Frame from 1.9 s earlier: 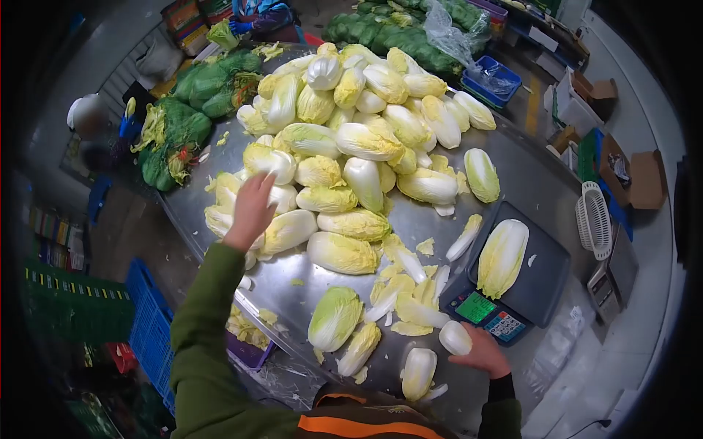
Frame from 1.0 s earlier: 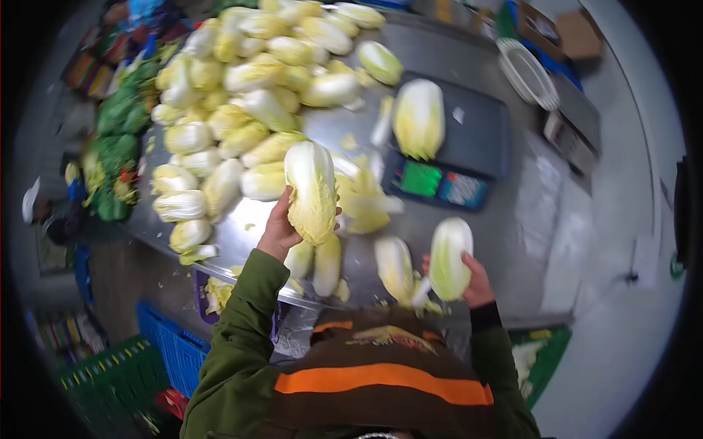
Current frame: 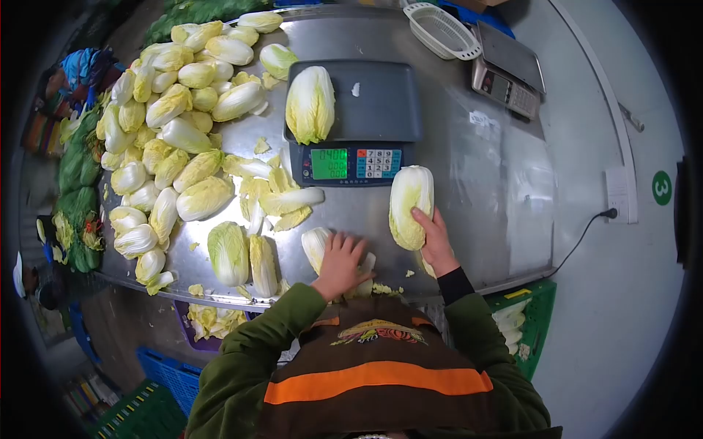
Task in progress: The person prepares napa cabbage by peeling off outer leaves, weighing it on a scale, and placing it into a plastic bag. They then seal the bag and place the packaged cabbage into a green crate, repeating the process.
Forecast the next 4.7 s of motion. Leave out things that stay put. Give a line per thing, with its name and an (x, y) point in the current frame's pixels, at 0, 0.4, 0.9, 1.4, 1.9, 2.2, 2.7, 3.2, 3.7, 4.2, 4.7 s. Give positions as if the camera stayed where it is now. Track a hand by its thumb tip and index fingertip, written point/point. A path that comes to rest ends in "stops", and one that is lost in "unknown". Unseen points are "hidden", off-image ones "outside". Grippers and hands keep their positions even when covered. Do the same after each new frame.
large yellow-white napa cabbage: (310, 104) (310, 104) (306, 101) (295, 224) (304, 309) (303, 276) (286, 298) (279, 308) (256, 317) (260, 357) (258, 344)
plump yellow-green napa cabbage: (411, 206) (384, 103) (378, 102) stops
slender yellow-tipped napa cabbage: (321, 250) (290, 260) (288, 273) (279, 268) stops
bunch of peeled cabbage leaves: hidden hidden hidden hidden hidden (342, 315) (340, 318) (315, 271) (286, 317) (288, 336) (267, 344)
left hand: (367, 265)/(359, 238) (308, 277)/(296, 269) (291, 252)/(281, 245) (281, 219)/(271, 194) (294, 312)/(299, 271) (280, 273)/(286, 252) (270, 297)/(270, 269) (249, 305)/(268, 289) (238, 315)/(235, 297) (231, 362)/(253, 328) (232, 347)/(235, 323)
right hand: (413, 209)/(414, 196) (379, 100)/(389, 96) (293, 107)/(328, 78) (299, 232)/(308, 191) (347, 250)/(339, 233) (309, 270)/(306, 260) (288, 293)/(292, 278) (295, 247)/(294, 241) (245, 316)/(249, 298) (267, 344)/(255, 331) (239, 341)/(236, 315)

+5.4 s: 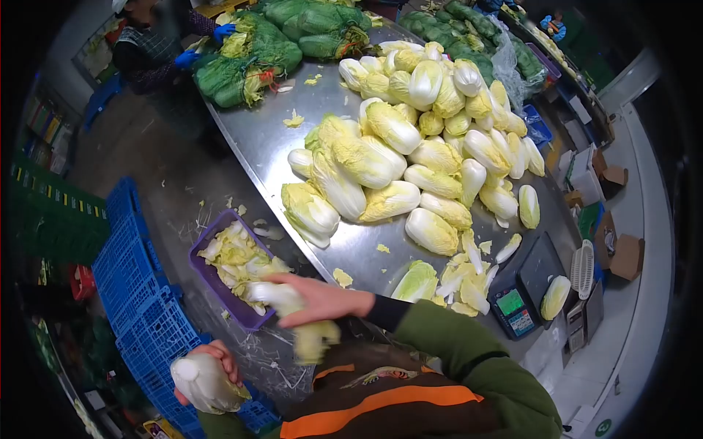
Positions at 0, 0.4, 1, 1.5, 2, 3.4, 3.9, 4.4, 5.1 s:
large yellow-white napa cabbage: (207, 383) (317, 305) (351, 289) (345, 284) (460, 298) (479, 349) stops
small pale napa cabbage: (495, 387) (495, 387) (495, 387) (495, 387) (495, 387) (494, 391) (484, 323) (465, 297) (465, 297)
pale green napa cabbage: (330, 136) (330, 136) (340, 129) (394, 106) (503, 326) (497, 422) (500, 405) (498, 405) (512, 417)
left hand: (182, 398)/(223, 347) (313, 292)/(317, 282) (351, 284)/(343, 262) (338, 268)/(349, 264) (466, 276)/(487, 279) (500, 389)/(511, 388) (494, 351)/(513, 333) (536, 372)/(536, 369) (523, 375)/(525, 373)
right hand: (289, 320)/(275, 276) (348, 149)/(349, 147) (311, 135)/(312, 132) (429, 118)/(412, 117) (489, 353)/(507, 338) (499, 429)/(497, 420) (492, 414)/(507, 410) (487, 414)/(495, 413) (508, 426)/(505, 417)

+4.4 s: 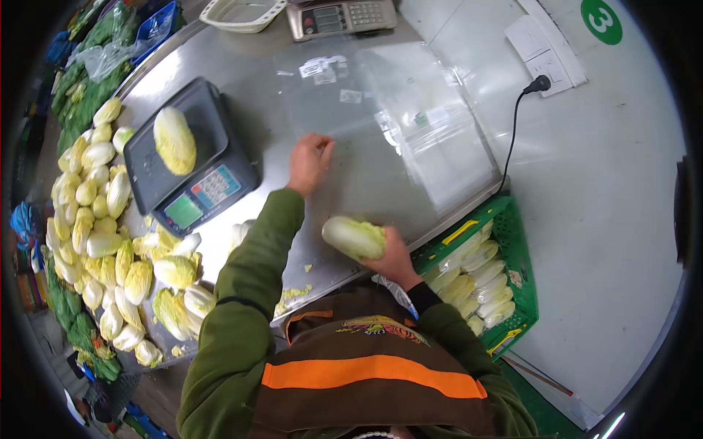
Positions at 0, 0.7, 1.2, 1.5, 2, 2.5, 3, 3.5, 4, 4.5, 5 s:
large yellow-white napa cabbage: (241, 235) (241, 235) (241, 235) (241, 235) (241, 235) (241, 235) (241, 235) (241, 235) (234, 249) (327, 267) (314, 222)
pale green napa cabbage: (355, 237) (394, 224) (393, 241) (396, 219) (380, 208) (341, 210) (310, 195) (294, 190) (278, 194) (291, 195) (284, 222)
clear plastic bag with label: (335, 115) (356, 120) (361, 128) (374, 160) (372, 190) (328, 197) (307, 198) (279, 198) (268, 206) (285, 201) (285, 227)
left hand: (329, 146)/(326, 142) (347, 153)/(344, 148) (362, 154)/(357, 150) (372, 180)/(369, 176) (363, 242)/(356, 215) (309, 237)/(288, 212) (299, 240)/(301, 227) (322, 211)/(321, 200) (316, 225)/(315, 218) (307, 228)/(304, 219) (309, 263)/(308, 255)
right hand: (361, 260)/(380, 233) (409, 238)/(403, 218) (405, 254)/(404, 235) (398, 233)/(407, 218) (379, 224)/(390, 207) (344, 221)/(351, 208) (317, 202)/(321, 192) (340, 226)/(347, 213) (239, 278)/(226, 246) (330, 306)/(337, 266) (300, 257)/(317, 235)

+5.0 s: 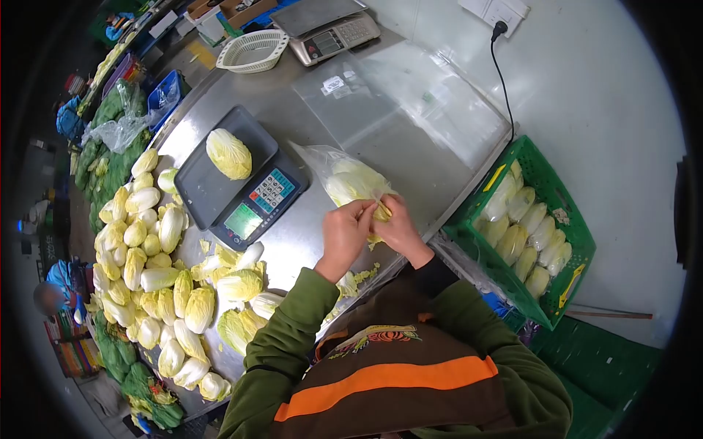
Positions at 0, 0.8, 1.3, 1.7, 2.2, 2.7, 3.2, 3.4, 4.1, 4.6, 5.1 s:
large yellow-white napa cabbage: (368, 192) (326, 200) (363, 243) (363, 245) (363, 245) (363, 245) (356, 251) (364, 268) (356, 242) (525, 231) (515, 203)
pale green napa cabbage: (344, 184) (356, 180) (395, 231) (394, 233) (394, 233) (394, 233) (388, 239) (398, 260) (394, 229) (543, 251) (529, 221)
clear plastic bag with label: (347, 181) (333, 187) (382, 243) (383, 249) (382, 247) (384, 251) (373, 249) (381, 263) (384, 236) (534, 241) (521, 212)
left hand: (374, 207)/(372, 203) (297, 182)/(301, 185) (376, 307)/(364, 300) (375, 309)/(379, 313) (373, 310)/(378, 310) (374, 309)/(372, 302) (328, 264)/(321, 267) (332, 260)/(328, 270) (355, 245)/(353, 247) (512, 239)/(512, 221) (353, 284)/(328, 284)
right hand: (364, 218)/(373, 198) (354, 181)/(355, 153) (440, 266)/(441, 265) (399, 305)/(402, 302) (392, 322)/(393, 318) (452, 269)/(450, 264) (435, 217)/(438, 218) (418, 226)/(424, 233) (413, 238)/(412, 225) (546, 248)/(545, 246) (533, 217)/(543, 222)

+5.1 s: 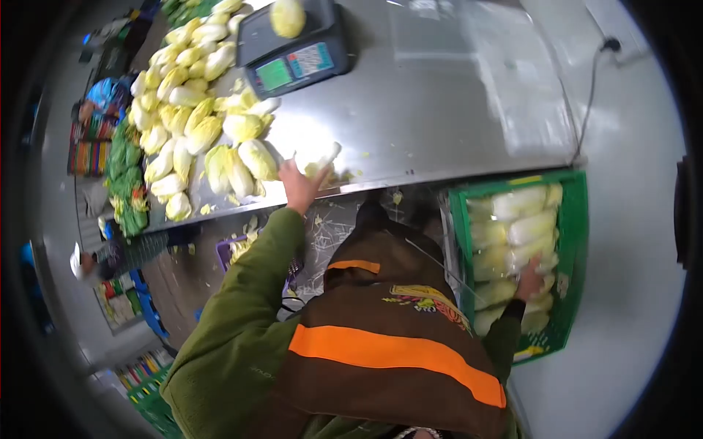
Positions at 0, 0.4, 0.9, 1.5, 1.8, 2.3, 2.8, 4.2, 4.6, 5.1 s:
plump yellow-green napa cabbage: (288, 16) (288, 16) (288, 16) (287, 14) (344, 50) (427, 91) (454, 95) (390, 103) (353, 108) (344, 111)
slender yellow-tipped napa cabbage: (258, 160) (258, 160) (258, 160) (254, 156) (243, 65) (301, 14) stops
clear plastic bag with label: hidden hidden hidden hidden hidden outside (426, 12) (382, 79) (341, 102) (343, 107)
white cabbage leaf scrap: (327, 157) (295, 165) hidden hidden hidden hidden hidden hidden hidden hidden
left hand: (326, 171)/(305, 156) (292, 180)/(288, 178) (201, 223)/(185, 228) (250, 155)/(253, 153) (242, 71)/(241, 63) (345, 5)/outside (426, 41)/(424, 42) (364, 108)/(364, 105) (326, 111)/(317, 95) (310, 132)/(307, 125)
right hand: (537, 256)/(543, 271) (478, 167)/(483, 157) (307, 30)/(331, 8) (288, 5)/(293, 15) (359, 48)/(348, 54) (436, 100)/(426, 97) (461, 104)/(461, 101) (400, 107)/(392, 108) (344, 126)/(371, 103) (332, 115)/(359, 104)

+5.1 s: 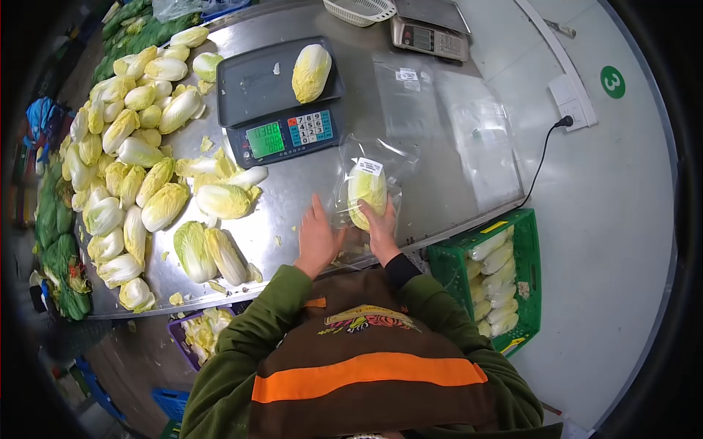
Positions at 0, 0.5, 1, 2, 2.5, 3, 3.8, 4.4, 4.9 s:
plump yellow-green napa cabbage: (367, 195) (361, 174) (366, 182) (366, 182) (366, 182) (360, 251) (298, 131) (254, 83) (254, 83)
clear plastic bag with label: (371, 193) (364, 197) (363, 204) (365, 203) (366, 201) (361, 251) (306, 126) (254, 83) (254, 83)
left hand: (336, 219)/(331, 211) (337, 234)/(326, 234) (324, 245)/(322, 249) (308, 237)/(310, 223) (326, 231)/(327, 227) (337, 234)/(327, 239) (269, 134)/(254, 128) (274, 187)/(265, 166) (195, 352)/(188, 353)
right hand: (361, 202)/(378, 187) (365, 199)/(380, 181) (341, 253)/(344, 248) (432, 320)/(439, 318) (406, 241)/(404, 237) (405, 248)/(405, 259) (318, 114)/(313, 117) (242, 133)/(242, 127) (132, 125)/(112, 121)

